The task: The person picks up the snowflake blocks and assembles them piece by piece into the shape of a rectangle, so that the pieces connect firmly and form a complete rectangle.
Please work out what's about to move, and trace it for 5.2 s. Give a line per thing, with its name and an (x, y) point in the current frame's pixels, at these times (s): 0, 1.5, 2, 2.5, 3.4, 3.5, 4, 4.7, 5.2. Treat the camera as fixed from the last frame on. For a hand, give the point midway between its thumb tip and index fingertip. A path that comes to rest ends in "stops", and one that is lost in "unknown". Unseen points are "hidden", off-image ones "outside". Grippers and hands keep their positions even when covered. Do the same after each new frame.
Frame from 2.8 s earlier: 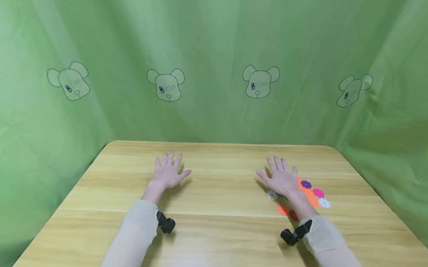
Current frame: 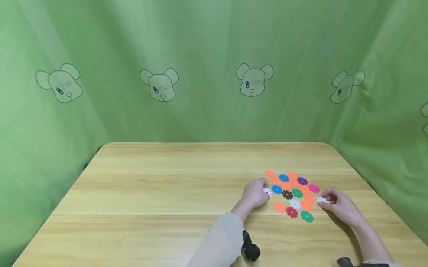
white snowflake block: (267, 191) (241, 181) (218, 179) (217, 179) (218, 183) stops
white snowflake block: (322, 200) (282, 179) (244, 175) (231, 176) (225, 181) stops
left hand: (277, 192) (251, 179) (228, 176) (228, 176) (228, 180) (228, 180) (228, 181) (229, 181) (233, 183)
right hand: (328, 198) (290, 175) (254, 173) (240, 175) (235, 182) stops

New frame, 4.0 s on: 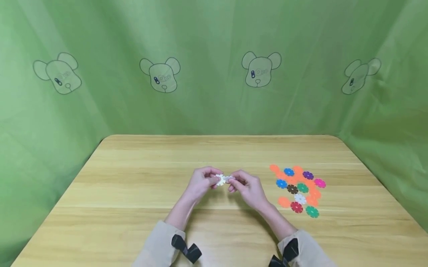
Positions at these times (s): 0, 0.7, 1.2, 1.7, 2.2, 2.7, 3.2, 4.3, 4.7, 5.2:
white snowflake block: (221, 180) (221, 179) (221, 178) (220, 177) (218, 176) (218, 175) (216, 174) stops
blue snowflake block: (282, 184) (282, 184) (282, 184) (282, 184) (282, 184) (282, 184) (280, 184) (254, 176) (240, 173) (235, 174)
right hand: (239, 180) (239, 179) (239, 178) (240, 178) (272, 173) (291, 177) (289, 184) (264, 175) (250, 171) (245, 171)

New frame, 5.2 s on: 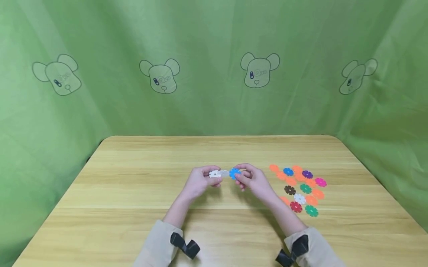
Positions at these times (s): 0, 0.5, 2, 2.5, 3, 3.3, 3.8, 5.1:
blue snowflake block: (235, 174) (235, 174) (229, 178) (227, 181) (225, 178) stops
right hand: (244, 171) (244, 172) (241, 175) (240, 179) (256, 172) (276, 166) (292, 169) (287, 174)

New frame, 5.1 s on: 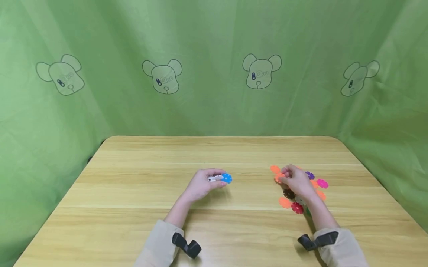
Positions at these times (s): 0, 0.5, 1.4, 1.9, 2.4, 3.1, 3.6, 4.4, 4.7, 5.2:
orange snowflake block: (280, 177) (254, 177) (238, 180) (237, 180) (236, 183) stops
right hand: (289, 175) (264, 174) (247, 178) (247, 179) (246, 183) (244, 185) (247, 183) (286, 158) (286, 161) (285, 167)

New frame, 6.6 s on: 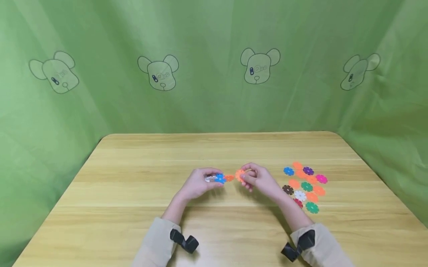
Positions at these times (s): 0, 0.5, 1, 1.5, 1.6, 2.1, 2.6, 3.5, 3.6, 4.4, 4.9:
blue snowflake block: (220, 178) (220, 178) (220, 179) (219, 180) (219, 180) (215, 184) (214, 184) (211, 180) stops
orange snowflake block: (229, 178) (228, 178) (228, 179) (228, 180) (228, 180) (221, 184) (221, 184) (218, 181) stops
orange snowflake block: (239, 175) (237, 177) (236, 179) (235, 180) (235, 180) (229, 184) (228, 186) (226, 182) stops
right hand: (250, 173) (247, 175) (245, 178) (244, 179) (244, 179) (241, 182) (239, 183) (269, 164) (276, 161) (296, 167) (297, 171)

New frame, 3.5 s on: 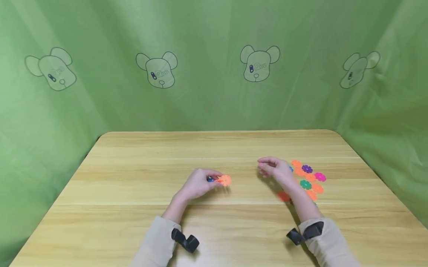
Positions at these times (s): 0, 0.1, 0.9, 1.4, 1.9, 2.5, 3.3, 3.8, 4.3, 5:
blue snowflake block: (291, 169) (290, 169) (287, 168) (288, 170) (280, 170) (250, 174) (236, 178) stops
right hand: (268, 162) (276, 159) (295, 165) (296, 170) (290, 167) (259, 172) (245, 177) (246, 176) (246, 177) (245, 179)

